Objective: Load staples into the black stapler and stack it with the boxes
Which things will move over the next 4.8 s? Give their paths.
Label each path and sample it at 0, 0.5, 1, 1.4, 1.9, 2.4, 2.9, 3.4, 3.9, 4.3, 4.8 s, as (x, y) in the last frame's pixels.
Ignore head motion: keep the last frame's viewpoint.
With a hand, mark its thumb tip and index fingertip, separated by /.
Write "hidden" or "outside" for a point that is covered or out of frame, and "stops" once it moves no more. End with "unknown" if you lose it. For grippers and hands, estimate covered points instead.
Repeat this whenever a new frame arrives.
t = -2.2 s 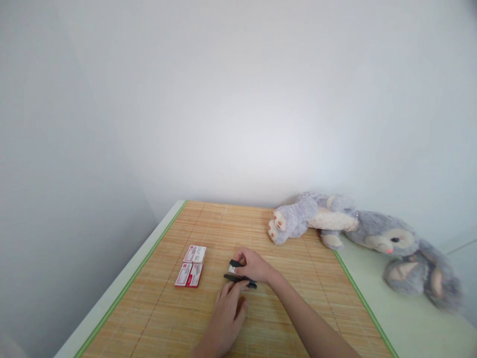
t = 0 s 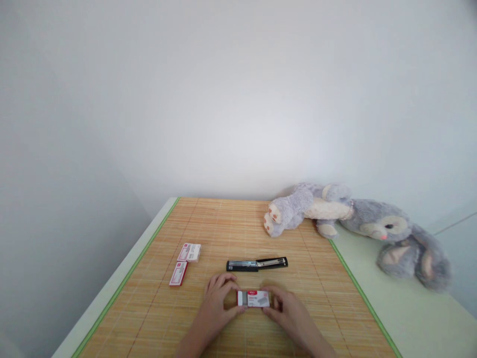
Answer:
black stapler: (257, 265) (257, 265) (257, 265) (257, 265) (257, 265) (274, 272) (278, 271) (266, 276) (249, 277) (256, 270) (266, 275)
red and white staple box with grey picture: (256, 298) (240, 298) (256, 296) (259, 298) (254, 296) (254, 296) (254, 296) (254, 296) (254, 296) (254, 296) (241, 288)
strip of silver staples: hidden hidden (261, 292) (267, 296) (261, 295) (248, 277) (249, 277) (251, 277) hidden hidden hidden
left hand: (242, 311)/(242, 294) (239, 309)/(238, 293) (240, 308)/(238, 294) (243, 310)/(246, 294) (232, 276)/(231, 259) (244, 287)/(244, 274) (243, 286)/(243, 274) (243, 286)/(243, 275) (245, 287)/(245, 273) (235, 293)/(246, 285) (239, 304)/(250, 269)
right hand: (269, 310)/(263, 293) (250, 297)/(245, 300) (266, 290)/(266, 293) (270, 308)/(265, 294) (263, 300)/(257, 297) (246, 280)/(243, 277) (252, 285)/(250, 280) (287, 281)/(282, 272) (254, 283)/(258, 277) (259, 278)/(260, 270) (264, 273)/(265, 271)

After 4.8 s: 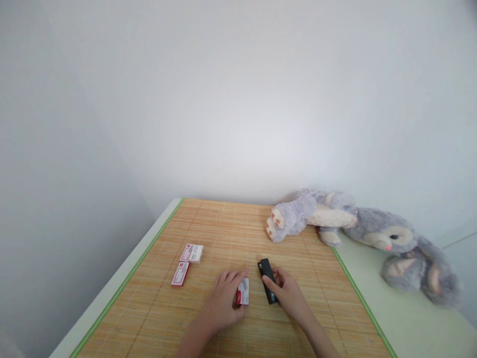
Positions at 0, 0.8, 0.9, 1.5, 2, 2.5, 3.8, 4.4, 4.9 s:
black stapler: (268, 279) (262, 284) (262, 284) (262, 284) (260, 285) (260, 285) (260, 285) (260, 285) (281, 285)
red staple box with white label: (180, 273) (181, 273) (185, 277) (250, 289) (248, 293) (308, 294) stops
red staple box with white label: (186, 253) (186, 253) (186, 253) (186, 253) (186, 253) (183, 257) (250, 292) (250, 292) (271, 286)
small white box: (196, 254) (196, 254) (196, 254) (196, 254) (196, 254) (196, 254) (207, 255) (249, 269) (268, 269)
left hand: (240, 307)/(252, 273) (188, 272)/(181, 261) (192, 278)/(187, 266) (253, 315)/(252, 273) (248, 306)/(245, 271) (185, 265)/(187, 248) (206, 252)/(205, 249) (246, 265)/(248, 260) (277, 290)/(263, 266)
right hand: (266, 277)/(267, 275) (271, 283)/(268, 278) (271, 283)/(267, 278) (270, 284)/(266, 278) (264, 288)/(262, 279) (264, 289)/(263, 278) (256, 318)/(263, 274) (255, 311)/(258, 272) (284, 309)/(275, 276)

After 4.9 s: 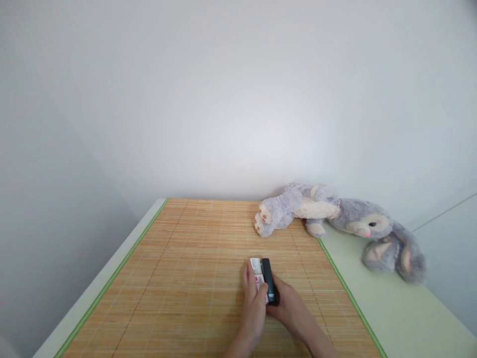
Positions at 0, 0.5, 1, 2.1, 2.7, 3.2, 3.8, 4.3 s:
black stapler: (268, 280) (310, 277) stops
red staple box with white label: (259, 282) (303, 283) stops
small white box: (256, 266) (293, 262) stops
left hand: (264, 285)/(251, 263) (293, 278)/(284, 254) (269, 286)/(271, 262) (228, 287)/(226, 262) (231, 287)/(228, 262) unknown
right hand: (270, 305)/(262, 272) (312, 299)/(304, 279) (323, 303)/(323, 271) (242, 287)/(247, 264) stops

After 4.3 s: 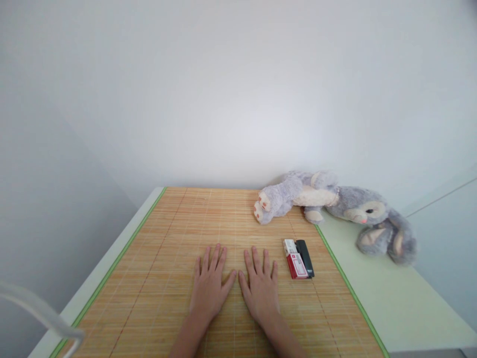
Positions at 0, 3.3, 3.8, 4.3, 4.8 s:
black stapler: (305, 258) (305, 258) (305, 258) (288, 258) (245, 258)
red staple box with white label: (298, 265) (298, 265) (298, 265) (279, 262) (233, 264)
small white box: (290, 247) (290, 247) (290, 247) (277, 245) (233, 248)

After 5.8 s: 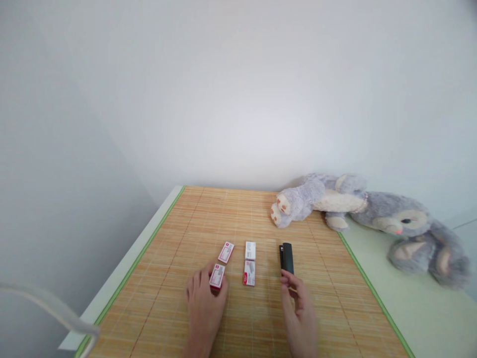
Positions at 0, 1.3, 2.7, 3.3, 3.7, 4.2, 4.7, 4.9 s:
black stapler: (287, 260) (290, 265) (269, 267) stops
red and white staple box with grey picture: (249, 272) (251, 292) (250, 293) (259, 289) (244, 289) (243, 290) (238, 291) (241, 290)
red staple box with white label: (217, 275) (219, 262) stops
strip of silver staples: hidden hidden (254, 267) (254, 267) (254, 267) (248, 270) (245, 284) (244, 289)
left hand: (220, 275)/(215, 263) (257, 291)/(263, 275) (242, 304)/(245, 288) (242, 303)/(241, 286) (242, 300)/(242, 279) (237, 300)/(240, 280) (239, 300)/(240, 287) (238, 300)/(240, 286)
right hand: (284, 285)/(283, 273) (286, 261)/(288, 247) (274, 290)/(268, 295) (270, 300)/(263, 282) (250, 276)/(247, 268) (246, 274)/(242, 275) (249, 291)/(242, 293) (253, 289)/(249, 286)

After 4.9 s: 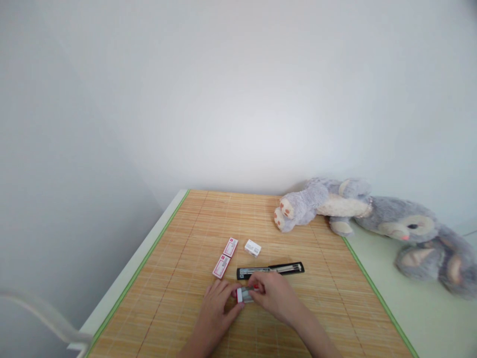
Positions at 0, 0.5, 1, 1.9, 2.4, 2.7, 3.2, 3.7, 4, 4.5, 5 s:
black stapler: (271, 270) (271, 270) (271, 270) (259, 267) (283, 257) (281, 260) (281, 260) (281, 260) (279, 260) (276, 260) (274, 260)
red and white staple box with grey picture: (245, 294) (257, 294) (255, 294) (254, 295) (232, 273) (235, 269) (234, 269) (234, 271) (234, 271) (237, 270) hidden
small white box: (253, 248) (253, 248) (253, 248) (253, 248) (253, 248) (253, 248) (249, 260) (248, 254) (243, 253) stops
left hand: (242, 304)/(244, 290) (251, 304)/(252, 287) (257, 304)/(250, 273) (251, 301)/(252, 287) (234, 270)/(229, 249) (237, 267)/(231, 245) (236, 268)/(231, 246) (235, 269)/(232, 247) (236, 269)/(232, 247) (238, 269)/(236, 248) (238, 266)/(241, 247)
right hand: (257, 294)/(253, 291) (266, 304)/(260, 295) (297, 281)/(289, 254) (256, 272)/(259, 268) (275, 259)/(278, 258) (260, 256)/(260, 241) (252, 247)/(252, 252) (251, 257)/(246, 253) (247, 250)/(239, 242) (249, 253)/(242, 246) (267, 270)/(265, 265)

